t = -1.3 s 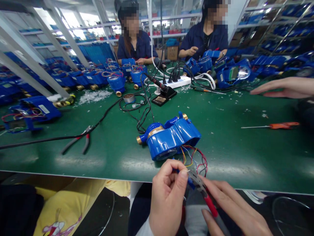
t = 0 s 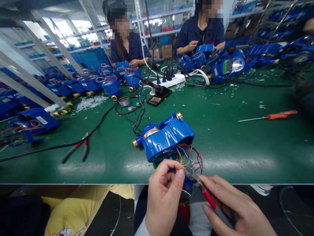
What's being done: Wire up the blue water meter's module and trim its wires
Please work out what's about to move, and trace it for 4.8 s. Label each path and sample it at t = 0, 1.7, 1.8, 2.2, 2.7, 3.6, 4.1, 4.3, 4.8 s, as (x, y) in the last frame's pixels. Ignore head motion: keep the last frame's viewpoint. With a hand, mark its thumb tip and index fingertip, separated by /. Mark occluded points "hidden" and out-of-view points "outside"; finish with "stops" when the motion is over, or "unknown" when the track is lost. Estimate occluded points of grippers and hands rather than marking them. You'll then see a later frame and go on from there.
red and grey handled wire cutters: (206, 193) (241, 175) (235, 178) (213, 189) (209, 187) (215, 186) (205, 188) stops
right hand: (210, 200)/(197, 180) (228, 186)/(226, 163) unknown

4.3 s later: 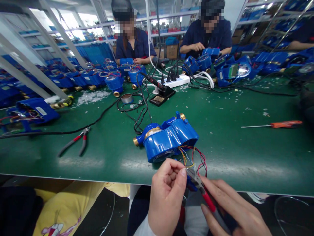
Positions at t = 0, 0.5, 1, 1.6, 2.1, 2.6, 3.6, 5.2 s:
red and grey handled wire cutters: (205, 193) (204, 194) (204, 193) (205, 193) (206, 190) (300, 179) (229, 188) (244, 208)
small blue meter module with wires: (189, 184) (189, 184) (190, 184) (191, 184) (190, 181) (185, 181) (189, 181) (184, 177)
left hand: (186, 166)/(185, 174) (186, 168)/(185, 174) (186, 166)/(185, 173) (186, 167)/(188, 177) (188, 166)/(192, 176) (177, 167)/(180, 177) (185, 162)/(184, 160) (180, 180)/(185, 178)
right hand: (208, 202)/(197, 179) (207, 202)/(197, 181) (208, 199)/(194, 178) (207, 206)/(196, 180) (202, 209)/(198, 182) (267, 185)/(265, 165) (223, 198)/(220, 173) (220, 206)/(218, 179)

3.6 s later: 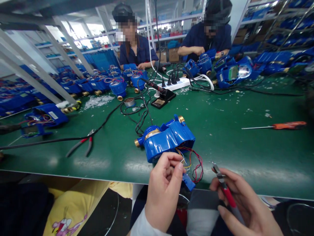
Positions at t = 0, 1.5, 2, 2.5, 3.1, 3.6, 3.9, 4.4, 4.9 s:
red and grey handled wire cutters: (225, 189) (239, 208) (209, 194) (205, 193) (201, 191) (200, 189) (199, 188) (299, 165) (235, 179)
small blue meter module with wires: (185, 180) (181, 177) (184, 181) (184, 182) (185, 182) (186, 182) (187, 183) (180, 185) (186, 186)
left hand: (182, 162)/(181, 161) (177, 180)/(181, 178) (181, 170)/(181, 174) (181, 170)/(181, 173) (180, 168)/(179, 172) (181, 168)/(178, 173) (181, 166)/(178, 172) (171, 168)/(173, 174) (180, 173)/(183, 179)
right hand: (220, 198)/(216, 174) (216, 205)/(215, 179) (212, 199)/(206, 184) unknown

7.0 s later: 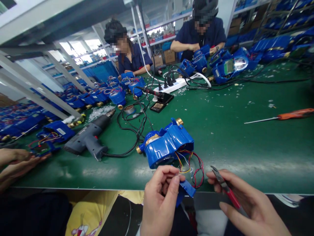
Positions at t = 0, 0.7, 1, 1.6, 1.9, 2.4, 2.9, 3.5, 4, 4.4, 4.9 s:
red and grey handled wire cutters: (229, 192) (215, 184) (207, 181) (227, 166) (229, 164) (221, 159) (216, 159) (217, 159) (217, 158) (228, 173) (223, 186)
left hand: (177, 176)/(178, 174) (177, 172)/(181, 175) (178, 173)/(185, 174) (185, 168)/(195, 157) (191, 162)/(197, 168) (192, 165)/(195, 173) (193, 166)/(196, 176) (193, 165)/(196, 174) (193, 163)/(196, 171) (195, 166)/(198, 174) (193, 165)/(197, 172)
right hand: (222, 198)/(211, 173) (214, 195)/(199, 174) (207, 198)/(192, 168) (231, 187)/(207, 163) (239, 183)/(210, 159) (202, 164)/(203, 162) (197, 163)/(200, 159) (199, 162)/(201, 157) (199, 162)/(200, 157) (211, 192)/(208, 162) (218, 197)/(213, 171)

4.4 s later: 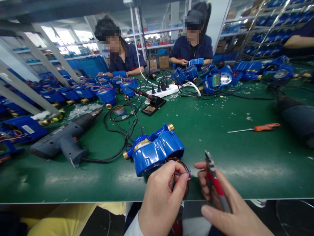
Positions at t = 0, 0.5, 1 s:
red and grey handled wire cutters: (215, 181) (210, 193) (203, 194)
right hand: (199, 202)/(197, 169) (205, 206)/(201, 178) (204, 202)/(192, 177)

